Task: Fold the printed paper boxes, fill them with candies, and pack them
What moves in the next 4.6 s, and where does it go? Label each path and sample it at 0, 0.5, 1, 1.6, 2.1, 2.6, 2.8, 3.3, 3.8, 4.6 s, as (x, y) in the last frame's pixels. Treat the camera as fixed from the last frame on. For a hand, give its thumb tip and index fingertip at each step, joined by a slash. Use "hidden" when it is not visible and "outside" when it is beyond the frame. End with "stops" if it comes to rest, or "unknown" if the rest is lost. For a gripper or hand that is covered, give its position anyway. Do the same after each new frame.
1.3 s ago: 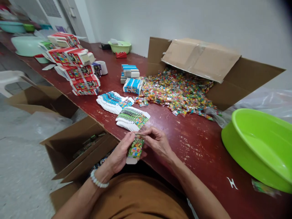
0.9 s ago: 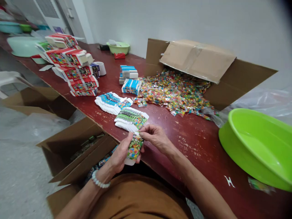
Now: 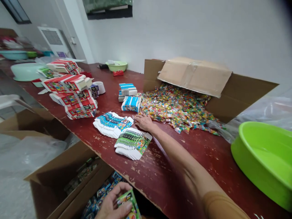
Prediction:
green printed candy box: (134, 192) (130, 194) (141, 182) (139, 188) (140, 194) (138, 192) (139, 190) (133, 189) (68, 175) hidden
green printed candy box: hidden hidden hidden hidden hidden hidden hidden hidden (139, 140) (140, 182)
small candy packet: hidden (165, 143) (145, 166) hidden hidden hidden hidden hidden hidden hidden
right hand: (136, 121)/(134, 119) (162, 129)/(161, 130) (147, 164)/(148, 157) (147, 163)/(144, 159) (145, 178)/(140, 179) (144, 176)/(142, 181) (144, 173)/(143, 177) (140, 180)/(138, 183) (144, 142)/(150, 134) (141, 174)/(143, 164)

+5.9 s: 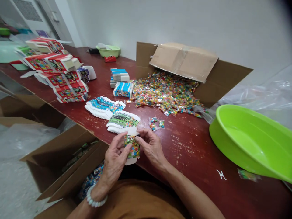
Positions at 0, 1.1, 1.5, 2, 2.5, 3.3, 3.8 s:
green printed candy box: (132, 147) (130, 151) (130, 152) (127, 152) (120, 179) (126, 154) (127, 155)
left hand: (135, 144)/(127, 134) (126, 134)/(139, 144) (129, 134)/(140, 140) (127, 133)/(136, 133) (120, 180)/(123, 169) (131, 153)/(131, 140) (128, 139)/(130, 139)
right hand: (136, 139)/(138, 133) (133, 136)/(132, 137) (133, 140)/(132, 141) (129, 140)/(125, 142) (160, 126)/(162, 121) (128, 144)/(129, 144) (130, 143)/(128, 143)

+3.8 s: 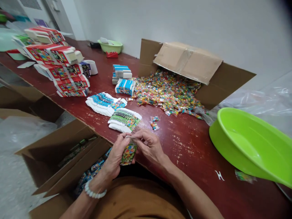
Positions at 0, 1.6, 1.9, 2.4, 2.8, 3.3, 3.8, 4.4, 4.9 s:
green printed candy box: (129, 153) (61, 155) hidden hidden hidden hidden hidden hidden hidden
green printed candy box: hidden (131, 120) (129, 140) (130, 147) (133, 147) (136, 139) (132, 148) (128, 146) (129, 145)
left hand: (131, 137)/(132, 136) (67, 129)/(58, 124) (127, 136)/(138, 138) (137, 145)/(141, 152) (146, 151)/(142, 152) (138, 139)/(126, 126) (135, 137)/(133, 134) (129, 129)/(136, 143) (130, 130)/(138, 137)
right hand: (133, 141)/(131, 141) (137, 118)/(142, 117) (138, 125)/(139, 123) (136, 142)/(137, 141) (135, 142)/(139, 134) (140, 132)/(141, 123) (136, 135)/(138, 129) (132, 134)/(134, 134) (133, 135)/(136, 135)

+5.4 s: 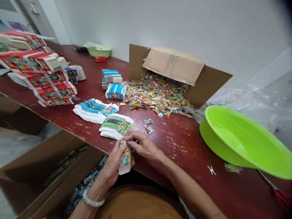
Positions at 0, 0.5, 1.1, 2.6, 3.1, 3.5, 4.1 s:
green printed candy box: (125, 156) (117, 147) (129, 156) (128, 159) (122, 158) (60, 144) hidden
green printed candy box: hidden hidden hidden hidden hidden (123, 126) (126, 132)
small candy packet: (149, 129) (148, 129) (132, 140) hidden hidden hidden hidden
left hand: (128, 142)/(129, 137) (121, 144)/(116, 135) (136, 158)/(134, 144) (126, 135)/(135, 137) (126, 141)/(132, 135) (63, 137)/(57, 135) (114, 128)/(119, 127)
right hand: (127, 143)/(125, 143) (148, 120)/(152, 119) (133, 136)/(133, 135) (132, 149)/(130, 150) (125, 154)/(126, 152) (125, 128)/(130, 121) (136, 123)/(138, 123)

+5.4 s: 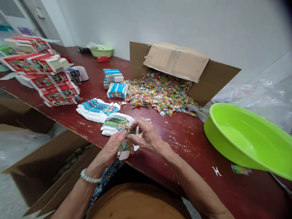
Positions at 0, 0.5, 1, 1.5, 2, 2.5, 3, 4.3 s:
green printed candy box: (125, 142) (130, 152) (129, 151) (132, 139) (133, 147) (131, 149) (130, 148) (122, 142)
left hand: (128, 131)/(135, 132) (137, 147)/(140, 134) (139, 153)/(140, 145) (138, 142)/(132, 134) (133, 141)/(129, 135) (131, 138)/(134, 135) (126, 133)/(137, 149) (125, 138)/(119, 133)
right hand: (127, 136)/(131, 131) (132, 149)/(134, 139) (135, 164)/(124, 133) (135, 134)/(135, 140) (136, 134)/(136, 134) (135, 137)/(135, 137) (133, 135)/(134, 136) (149, 117)/(152, 117)

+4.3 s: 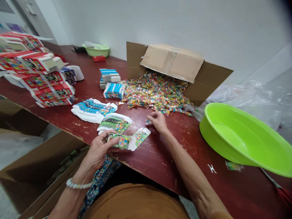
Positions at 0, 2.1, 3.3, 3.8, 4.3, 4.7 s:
green printed candy box: (120, 142) (126, 150) (124, 151) (120, 150) (57, 160) hidden
green printed candy box: (139, 137) (139, 137) (139, 137) (139, 137) (137, 141) (137, 144)
left hand: (122, 138)/(116, 133) (127, 131)/(133, 136) unknown
right hand: (147, 117)/(149, 116) (129, 139)/(128, 142) (127, 137)/(128, 139) (123, 145)/(123, 141) (140, 140)/(146, 131) (141, 141)/(143, 137)

